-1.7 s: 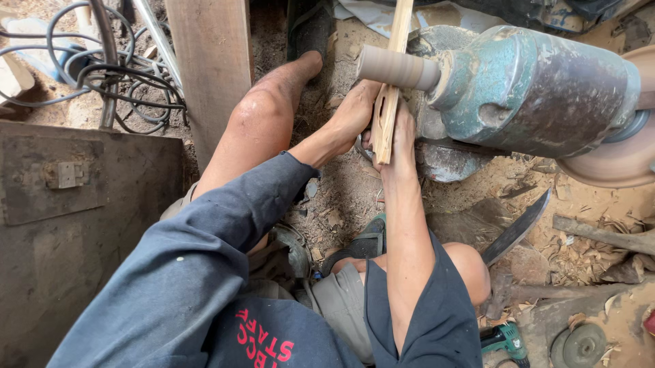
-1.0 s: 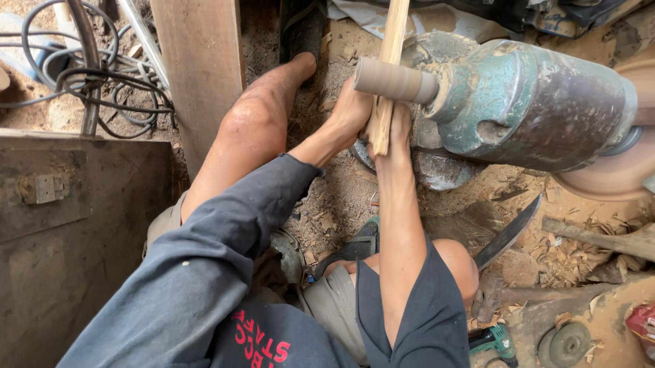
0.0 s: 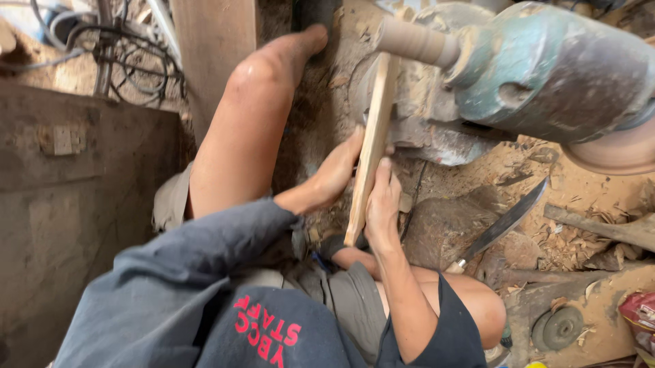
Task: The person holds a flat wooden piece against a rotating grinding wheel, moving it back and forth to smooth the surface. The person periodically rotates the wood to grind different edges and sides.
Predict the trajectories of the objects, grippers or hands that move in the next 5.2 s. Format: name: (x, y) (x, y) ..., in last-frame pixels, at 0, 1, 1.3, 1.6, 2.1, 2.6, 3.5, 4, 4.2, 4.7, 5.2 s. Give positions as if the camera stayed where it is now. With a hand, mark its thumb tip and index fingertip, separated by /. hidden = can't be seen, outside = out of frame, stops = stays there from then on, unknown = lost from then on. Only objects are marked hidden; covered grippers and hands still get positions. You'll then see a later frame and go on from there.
flat light wooden knife sheath: (376, 128) (343, 82) (363, 85) (404, 61) (412, 1) (398, 71) (382, 118) (398, 65) (394, 67) (375, 139) (368, 141)
left hand: (361, 126)/(390, 140) (329, 73)/(343, 79) (353, 85)/(369, 90) (393, 47)/(409, 62) outside/(417, 4) (383, 56)/(398, 60) (367, 118)/(381, 111) (391, 39)/(403, 54) (383, 46)/(398, 56) (362, 143)/(375, 130) (372, 65)/(390, 78)
right hand: (388, 160)/(362, 167) (356, 125)/(329, 130) (382, 121)/(350, 128) (413, 84)/(384, 97) (413, 35)/(395, 43) (405, 92)/(376, 102) (383, 152)/(355, 164) (409, 68)/(380, 80) (402, 80)/(373, 93) (374, 175)/(351, 181) (382, 135)/(353, 145)

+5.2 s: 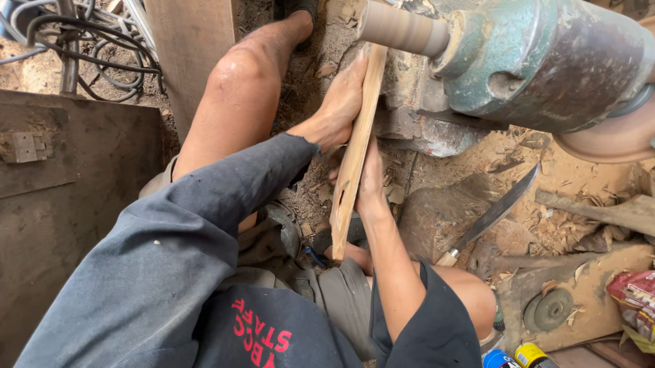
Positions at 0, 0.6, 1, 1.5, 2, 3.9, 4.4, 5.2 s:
flat light wooden knife sheath: (360, 138) (367, 134) (367, 146) (377, 121) (368, 135) (354, 159) (369, 177) (379, 148)
left hand: (362, 57)/(382, 69) (369, 58)/(388, 71) (364, 101)/(384, 112) (386, 39)/(399, 62) (365, 84)/(386, 95) outside unknown
right hand: (375, 132)/(345, 143) (376, 134)/(348, 142) (367, 171)/(339, 178) (395, 111)/(361, 120) (370, 154)/(343, 161) (369, 137)/(348, 164) (380, 140)/(359, 158) (392, 130)/(368, 144)

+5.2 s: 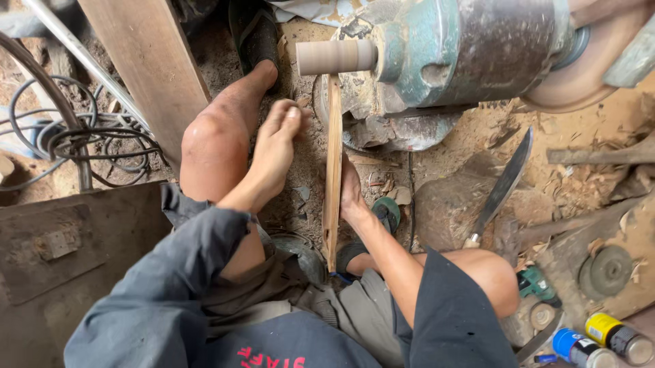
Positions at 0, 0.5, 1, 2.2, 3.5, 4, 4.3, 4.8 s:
flat light wooden knife sheath: (334, 169) (337, 162) (335, 141) (341, 161) (317, 96) (309, 47) (306, 41) (315, 87)
left hand: (295, 107)/(305, 100) (333, 104)/(342, 92) (328, 71)/(335, 72) (334, 120)/(343, 108) (297, 66)/(303, 71) (290, 49)/(300, 50) (288, 45)/(298, 44) (294, 69)/(302, 68)
right hand: (339, 149)/(323, 168) (344, 145)/(325, 163) (343, 121)/(326, 141) (346, 157)/(329, 175) (310, 144)/(309, 120) (310, 107)/(303, 94) (307, 100)/(302, 85) (308, 134)/(306, 118)

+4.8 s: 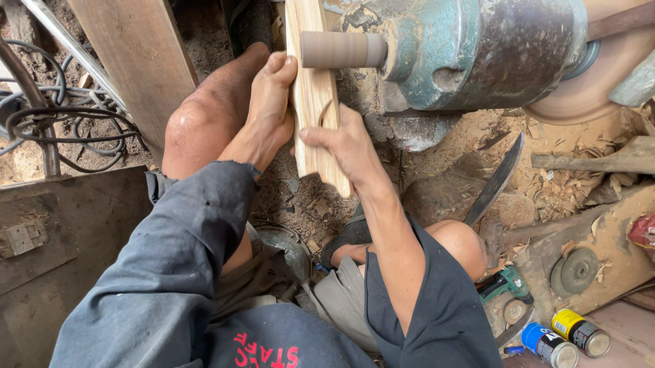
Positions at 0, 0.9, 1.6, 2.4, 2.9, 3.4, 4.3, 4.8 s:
flat light wooden knife sheath: (315, 80) (319, 124) (317, 91) (314, 123) (315, 165) (326, 84) (317, 152) (316, 167)
left hand: (293, 57)/(302, 56) (308, 149)/(308, 127) (305, 106)/(308, 88) (303, 150)/(300, 121) (305, 192)/(301, 159) (312, 91)/(315, 73) (304, 170)/(307, 144) (307, 123)/(311, 108)
right hand: (307, 133)/(304, 114) (310, 189)/(307, 159) (308, 140)/(306, 119) (300, 186)/(301, 158) (303, 228)/(304, 200) (314, 122)/(315, 106) (300, 208)/(308, 183) (298, 234)/(299, 205)

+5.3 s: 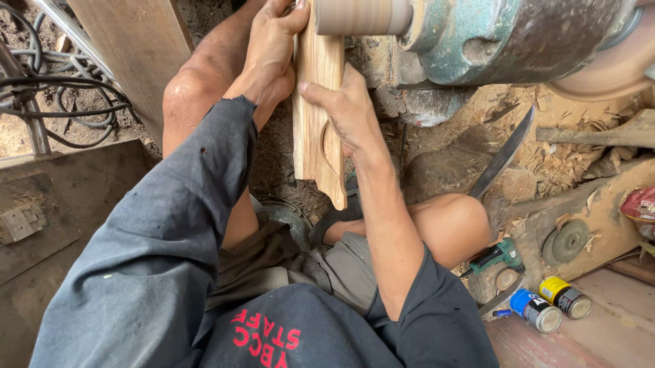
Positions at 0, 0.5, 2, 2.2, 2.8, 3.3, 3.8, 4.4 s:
flat light wooden knife sheath: (321, 70) (317, 93) (337, 161) (338, 156) (327, 137) (322, 74) (321, 70) (329, 139)
left hand: (304, 8)/outside (306, 41)/(311, 17) (331, 156)/(331, 128) (331, 153)/(331, 123) (318, 106)/(319, 77) (307, 21)/outside (306, 15)/outside (321, 113)/(322, 85)
right hand: (303, 90)/(309, 65) (298, 123)/(307, 95) (306, 208)/(311, 188) (308, 206)/(312, 184) (306, 174)/(314, 150) (305, 106)/(311, 77) (304, 100)/(313, 72) (308, 179)/(313, 153)

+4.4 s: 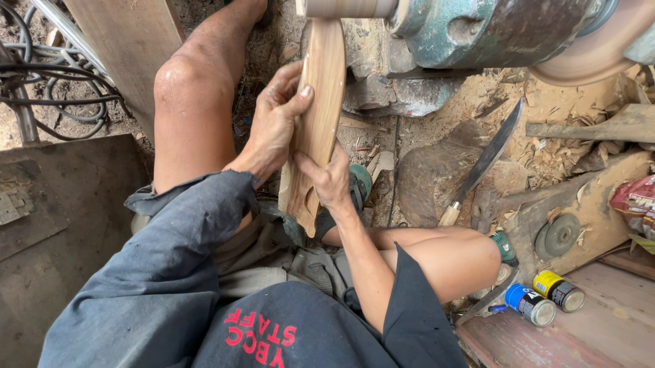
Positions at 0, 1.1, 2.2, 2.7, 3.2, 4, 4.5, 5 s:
flat light wooden knife sheath: (319, 118) (324, 96) (302, 26) outside outside (288, 5) outside outside
left hand: (311, 90)/(312, 64) (312, 42)/(317, 27) (280, 19)/(283, 7) outside outside outside outside outside
right hand: (298, 157)/(304, 133) (311, 121)/(319, 94) (321, 82)/(283, 85) (290, 62)/(292, 43) (283, 31)/(286, 22) (292, 70)/(294, 57) (282, 48)/(286, 38) (280, 33)/(285, 28)

